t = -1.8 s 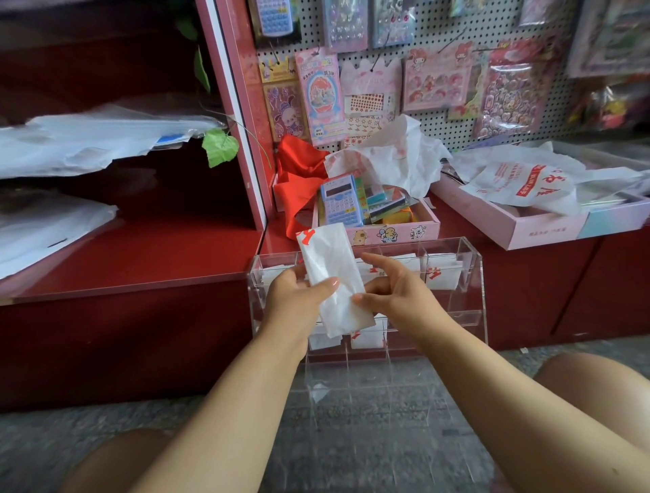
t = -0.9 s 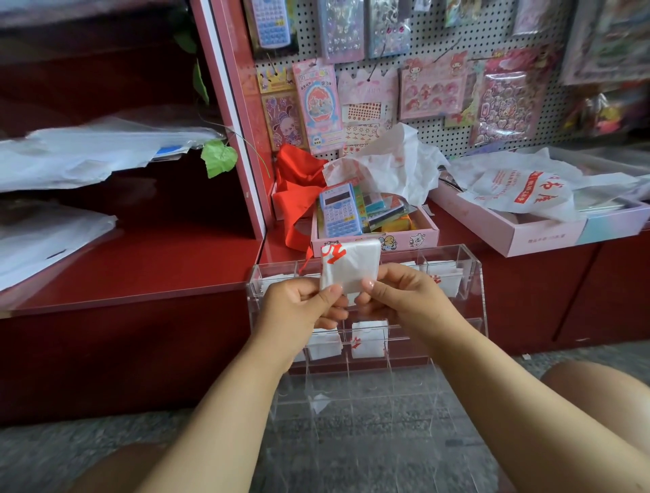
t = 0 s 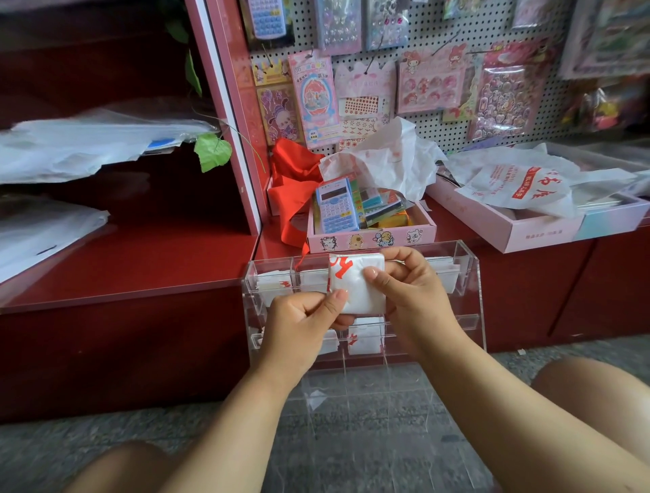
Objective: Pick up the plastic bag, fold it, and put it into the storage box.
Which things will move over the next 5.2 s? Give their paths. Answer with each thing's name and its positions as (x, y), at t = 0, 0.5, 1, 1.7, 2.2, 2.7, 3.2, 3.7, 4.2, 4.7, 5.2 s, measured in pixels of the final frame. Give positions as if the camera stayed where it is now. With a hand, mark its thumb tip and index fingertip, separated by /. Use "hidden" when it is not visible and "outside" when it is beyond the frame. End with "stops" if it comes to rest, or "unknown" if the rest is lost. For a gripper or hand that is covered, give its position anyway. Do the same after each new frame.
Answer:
white plastic bag with red print: (356, 284) (350, 300) (355, 305) (360, 310) (365, 335) (366, 338) stops
white plastic bag with red print: (531, 184) (531, 184) (531, 184) (531, 184) (531, 184) (531, 184) (531, 184) (531, 184) (532, 180) (456, 192) (419, 206)
left hand: (345, 290)/(354, 307) (345, 270)/(343, 271) (344, 279)/(344, 277) (353, 296)/(351, 297) (352, 309)/(348, 314) (350, 300)/(340, 326) (375, 251)/(378, 277) (425, 230)/(441, 253) (410, 236)/(425, 257) (377, 205)/(389, 212) (392, 228)/(411, 243)
right hand: (371, 275)/(375, 256) (346, 288)/(357, 263) (358, 277)/(359, 286) (371, 294)/(374, 294) (375, 312)/(373, 316) (374, 316)/(377, 323) (407, 251)/(413, 267) (517, 208)/(524, 214) (521, 188)/(526, 209) (463, 193)/(467, 189) (449, 182)/(438, 168)

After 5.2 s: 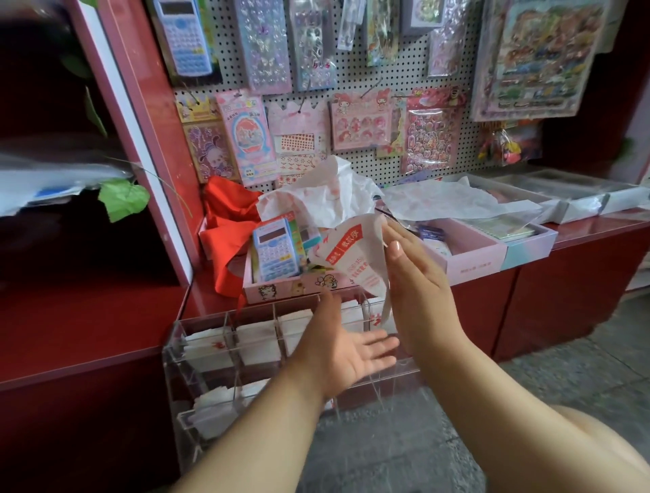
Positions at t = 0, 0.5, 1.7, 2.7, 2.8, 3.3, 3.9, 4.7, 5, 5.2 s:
white plastic bag with red print: (355, 254) (307, 300) (275, 345) (267, 362) (266, 359) (269, 363) (264, 364) (267, 352) (256, 348) (257, 350)
left hand: (331, 279)/(353, 290) (266, 288)/(279, 277) (191, 360)/(193, 339) (155, 368)/(157, 349) (152, 363)/(153, 350) (144, 351)/(151, 351) (146, 346)/(126, 323) (172, 377)/(173, 348) (165, 379)/(168, 355) (161, 374)/(165, 353)
right hand: (378, 241)/(369, 221) (365, 293)/(344, 305) (334, 302)/(341, 311) (346, 310)/(342, 277) (345, 310)/(342, 284) (346, 306)/(337, 305) (330, 321)/(335, 295) (328, 340)/(319, 315) (327, 344)/(318, 321) (328, 339)/(317, 321)

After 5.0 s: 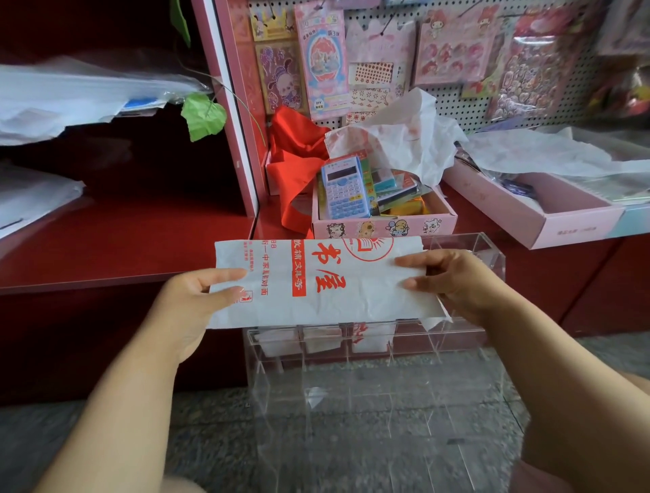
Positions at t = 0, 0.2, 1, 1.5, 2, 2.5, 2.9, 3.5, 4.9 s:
white plastic bag with red print: (325, 282) (325, 284) (332, 295) (365, 305) (378, 286) (380, 280) (377, 326) (405, 319) (359, 274)
left hand: (245, 295)/(248, 273) (241, 291)/(246, 271) (238, 272)/(229, 275) (351, 230)/(352, 215) (368, 241)/(374, 242) (372, 274)/(374, 281) (361, 260)/(363, 273) (380, 250)/(389, 253) (346, 259)/(351, 264)
right hand: (405, 286)/(395, 263) (403, 282)/(393, 262) (408, 282)/(403, 295) (367, 315)/(365, 306) (378, 277)/(371, 277) (385, 266)/(378, 269) (390, 261)/(395, 279) (423, 233)/(401, 252) (370, 295)/(372, 287)

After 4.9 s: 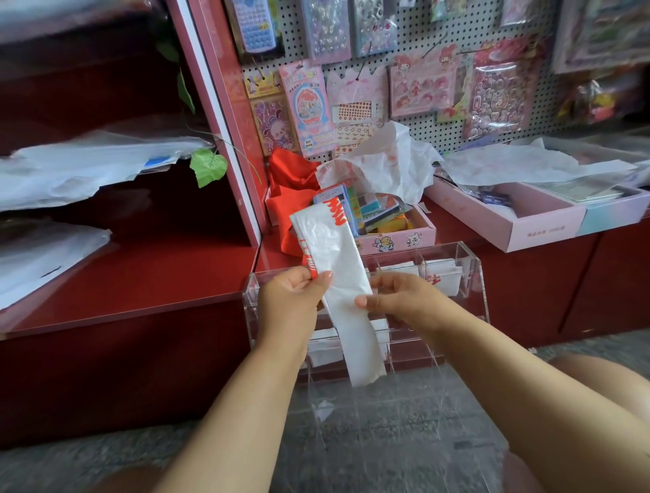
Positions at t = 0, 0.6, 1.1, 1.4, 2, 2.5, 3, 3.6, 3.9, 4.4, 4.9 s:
white plastic bag with red print: (340, 285) (335, 265) (347, 272) (342, 285) (347, 285) (351, 294) (351, 301) (337, 281) (342, 280) (332, 284) (350, 271)
left hand: (328, 273)/(332, 277) (330, 274)/(332, 282) (344, 278)/(331, 283) (337, 289)/(329, 280) (336, 287)/(308, 262) (334, 293)/(343, 300) (337, 293)/(339, 304) (324, 277)/(327, 288) (329, 277)/(332, 289) (333, 293)/(331, 291) (340, 289)/(343, 294)
right hand: (349, 302)/(354, 296) (356, 308)/(343, 308) (359, 299)/(363, 281) (352, 308)/(357, 284) (353, 292)/(365, 268) (356, 293)/(372, 311) (356, 291)/(361, 303) (360, 279)/(337, 306) (347, 306)/(339, 293) (338, 309)/(352, 272) (354, 291)/(351, 299)

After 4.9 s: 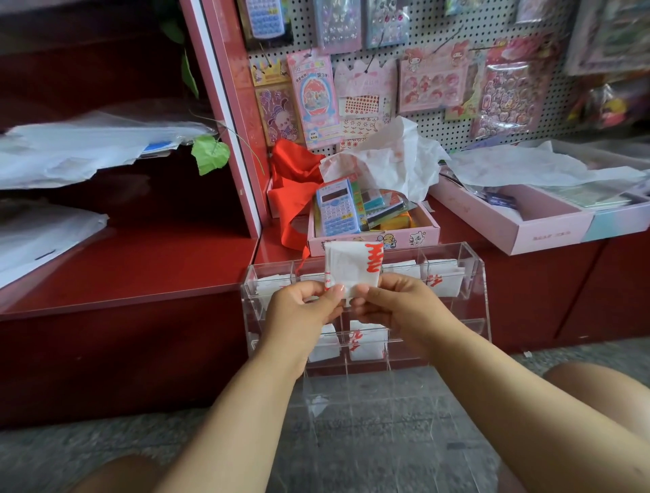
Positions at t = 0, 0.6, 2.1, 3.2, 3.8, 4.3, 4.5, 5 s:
white plastic bag with red print: (352, 267) (351, 288) (404, 292) (407, 335) (402, 331) stops
left hand: (341, 285)/(344, 290) (353, 293)/(340, 316) (391, 280)/(390, 282) (399, 312)/(395, 332) (388, 274)/(391, 285) (367, 225)/(370, 238) (362, 226)/(364, 227) (362, 229)/(363, 236)
right hand: (356, 288)/(352, 296) (360, 276)/(360, 282) (417, 281)/(417, 285) (426, 316)/(420, 325) (417, 285)/(420, 295) (408, 237)/(412, 249) (399, 220)/(401, 231) (389, 182)/(392, 182)

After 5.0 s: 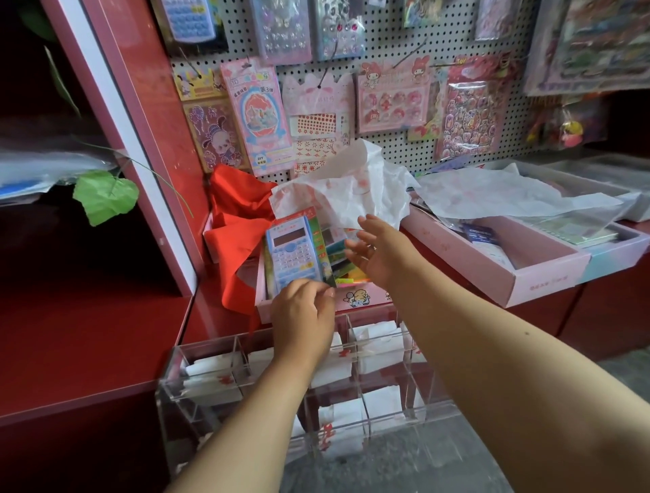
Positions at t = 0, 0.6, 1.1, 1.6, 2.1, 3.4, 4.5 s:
white plastic bag with faint red print: (340, 191) (337, 190) (356, 199) (330, 261) (307, 315) (278, 418) (264, 416)
left hand: (327, 289)/(327, 294) (322, 288)/(328, 297) (328, 280)/(325, 265) (285, 267)/(330, 263) (243, 340)/(282, 330) (135, 435)/(144, 420) (64, 429)/(79, 428)
right hand: (356, 223)/(359, 220) (358, 202)/(356, 200) (362, 233)/(362, 222) (362, 332)/(356, 323) (388, 334)/(383, 363) (378, 331)/(366, 347) (370, 354)/(357, 327)

